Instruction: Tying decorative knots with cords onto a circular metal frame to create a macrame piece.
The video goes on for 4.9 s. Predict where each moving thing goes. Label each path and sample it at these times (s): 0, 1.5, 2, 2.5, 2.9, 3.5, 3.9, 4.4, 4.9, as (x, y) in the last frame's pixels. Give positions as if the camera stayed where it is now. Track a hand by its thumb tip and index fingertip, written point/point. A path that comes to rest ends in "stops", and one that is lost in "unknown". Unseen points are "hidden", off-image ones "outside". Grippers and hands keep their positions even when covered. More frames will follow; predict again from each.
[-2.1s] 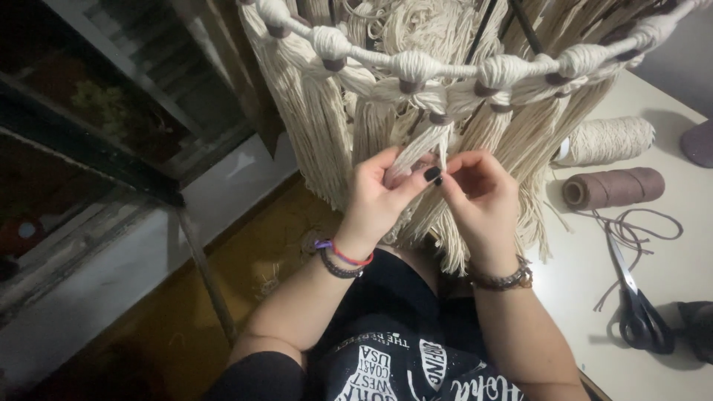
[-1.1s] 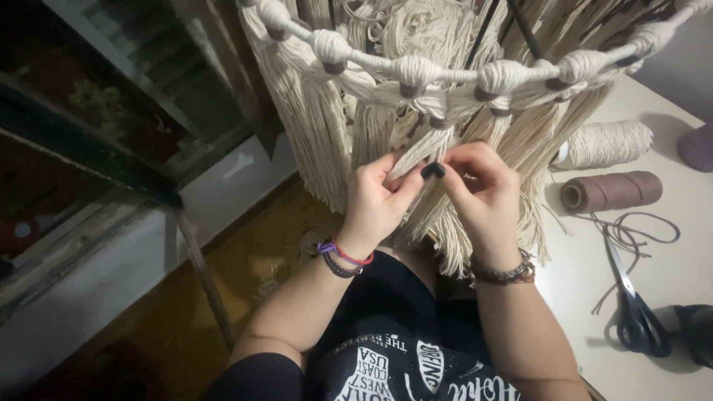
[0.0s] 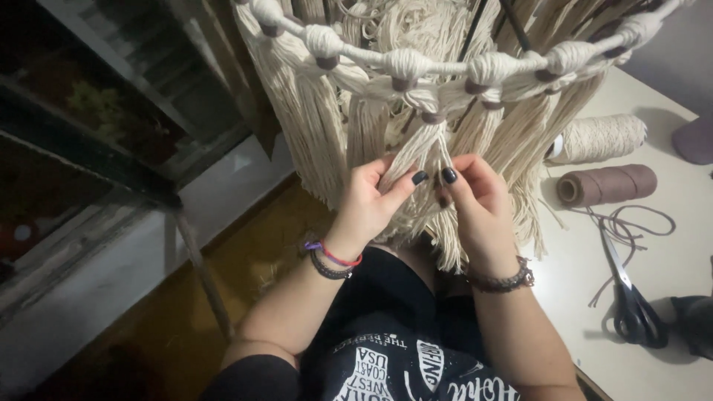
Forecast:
bundle of cream macrame cords: (410, 156) (407, 157) (420, 167) (396, 160) (409, 162) (373, 145) (405, 154) stops
left hand: (421, 172)/(417, 169) (412, 166)/(408, 164) (417, 211)/(413, 201) (381, 184)/(398, 192) (395, 186)/(411, 196) (358, 179)/(361, 171) (421, 181)/(418, 169) (423, 151)/(418, 162) (418, 152)/(419, 164)
right hand: (446, 169)/(439, 172) (422, 166)/(424, 162) (420, 225)/(439, 190) (421, 268)/(413, 252) (453, 237)/(441, 211) (449, 274)/(450, 227) (453, 180)/(456, 172) (442, 148)/(444, 155) (459, 154)/(460, 164)

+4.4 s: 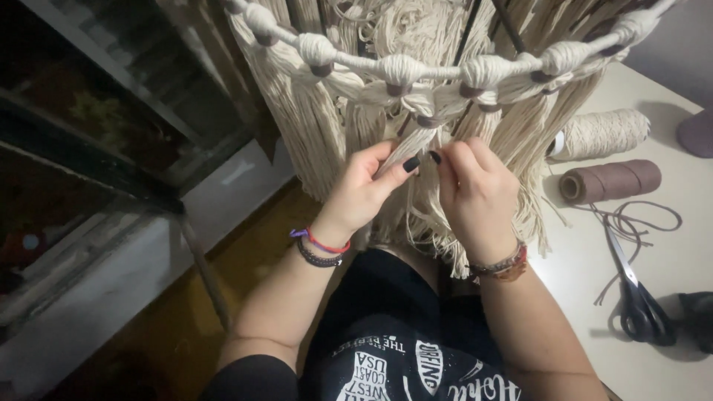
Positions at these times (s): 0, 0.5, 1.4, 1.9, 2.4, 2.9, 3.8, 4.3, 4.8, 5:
left hand: (420, 156)/(416, 166) (415, 157)/(417, 169) (416, 164)/(419, 171) (426, 179)/(423, 176) (416, 182)/(418, 167) (410, 175)/(401, 166) (423, 166)/(417, 157) (420, 171)/(418, 162) (431, 180)/(423, 168) (428, 185)/(417, 169)
right hand: (440, 151)/(442, 158) (457, 157)/(459, 167) (444, 170)/(444, 177) (446, 208)/(441, 211) (427, 219)/(422, 220) (430, 156)/(438, 162) (447, 174)/(454, 165) (426, 166)/(435, 158) (439, 164)/(442, 161) (428, 168)/(433, 167)

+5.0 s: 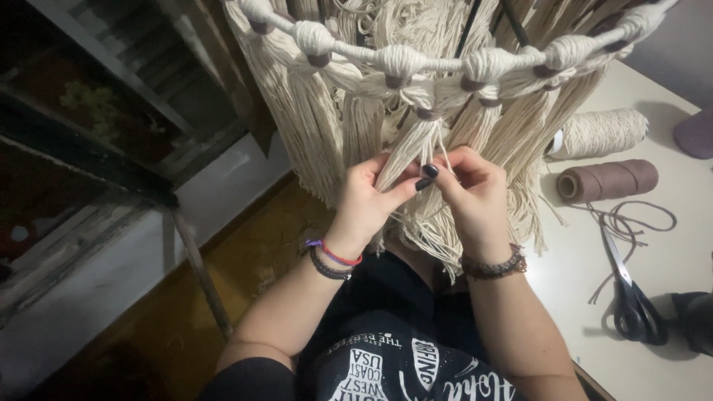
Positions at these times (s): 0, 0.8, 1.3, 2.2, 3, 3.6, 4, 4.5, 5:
bundle of cream macrame cords: (405, 154) (404, 154) (405, 155) (381, 144) (395, 149) (397, 149) (401, 149) (403, 153) (406, 153)
left hand: (425, 182)/(414, 165) (415, 178)/(404, 159) (414, 176)/(402, 158) (372, 160)/(374, 169) (407, 165)/(400, 164) (406, 157)/(408, 146) (412, 163)/(409, 160) (413, 171)/(407, 174) (429, 162)/(427, 162)
right hand: (426, 164)/(431, 163) (419, 164)/(425, 159) (421, 167)/(426, 164) (456, 242)/(453, 228) (431, 153)/(431, 158) (441, 152)/(444, 141) (446, 153)/(445, 155) (434, 157)/(434, 164) (434, 180)/(434, 183)

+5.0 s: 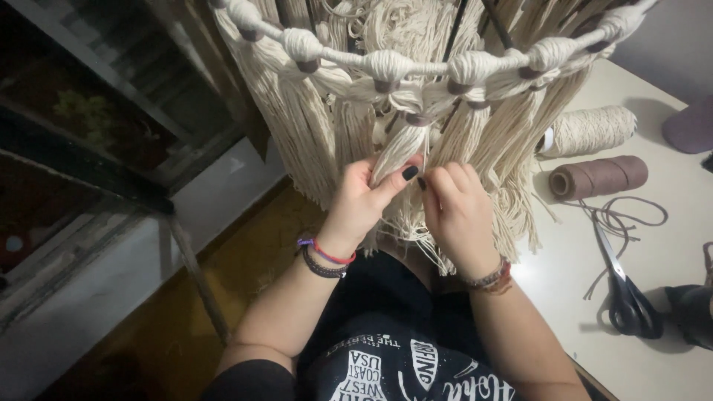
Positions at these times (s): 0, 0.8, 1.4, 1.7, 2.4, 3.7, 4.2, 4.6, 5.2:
bundle of cream macrame cords: (398, 154) (395, 152) (399, 155) (402, 159) (399, 155) (453, 154) (456, 153) (438, 150) (427, 153)
left hand: (421, 162)/(419, 162) (412, 160)/(404, 169) (416, 175)/(413, 179) (406, 180)/(411, 201) (392, 172)/(402, 196) (366, 254)/(370, 236) (401, 172)/(398, 168) (382, 181)/(394, 183) (389, 192)/(393, 188)
right hand: (427, 180)/(427, 183) (431, 150)/(428, 152) (435, 176)/(431, 177) (426, 156)/(426, 152) (434, 158)/(438, 162) (478, 187)/(452, 180) (481, 178)/(459, 189) (441, 177)/(433, 170) (396, 172)/(407, 176)

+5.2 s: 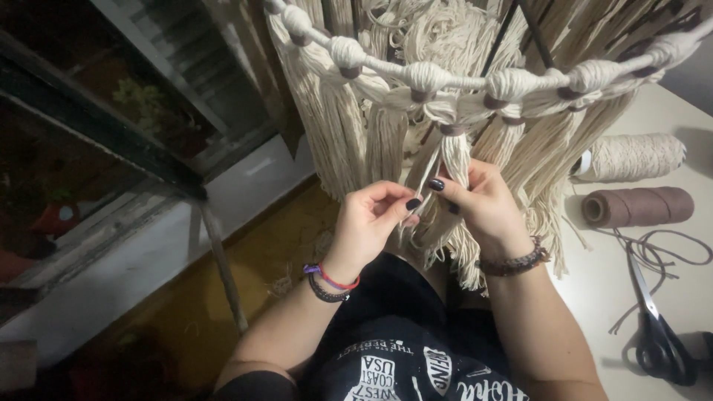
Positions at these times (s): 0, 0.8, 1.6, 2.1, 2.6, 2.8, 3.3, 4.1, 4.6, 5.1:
bundle of cream macrame cords: (456, 164) (455, 167) (455, 165) (472, 164) (471, 164) (456, 164) (457, 164) (456, 163) (454, 166) (426, 160)
left hand: (413, 199)/(418, 195) (416, 197)/(415, 199) (421, 190)/(428, 187) (429, 211)/(433, 203) (415, 181)/(409, 180) (417, 180)/(418, 173) (411, 185)/(416, 192) (410, 194)/(414, 192) (415, 192)/(421, 188) (436, 176)/(427, 160)
right hand: (423, 180)/(433, 184) (421, 185)/(433, 179) (435, 177)/(439, 170) (467, 190)/(460, 189) (457, 191)/(454, 175) (437, 186)/(440, 174) (431, 175)/(436, 171) (424, 185)/(429, 179) (422, 193)/(431, 190) (442, 211)/(451, 187)

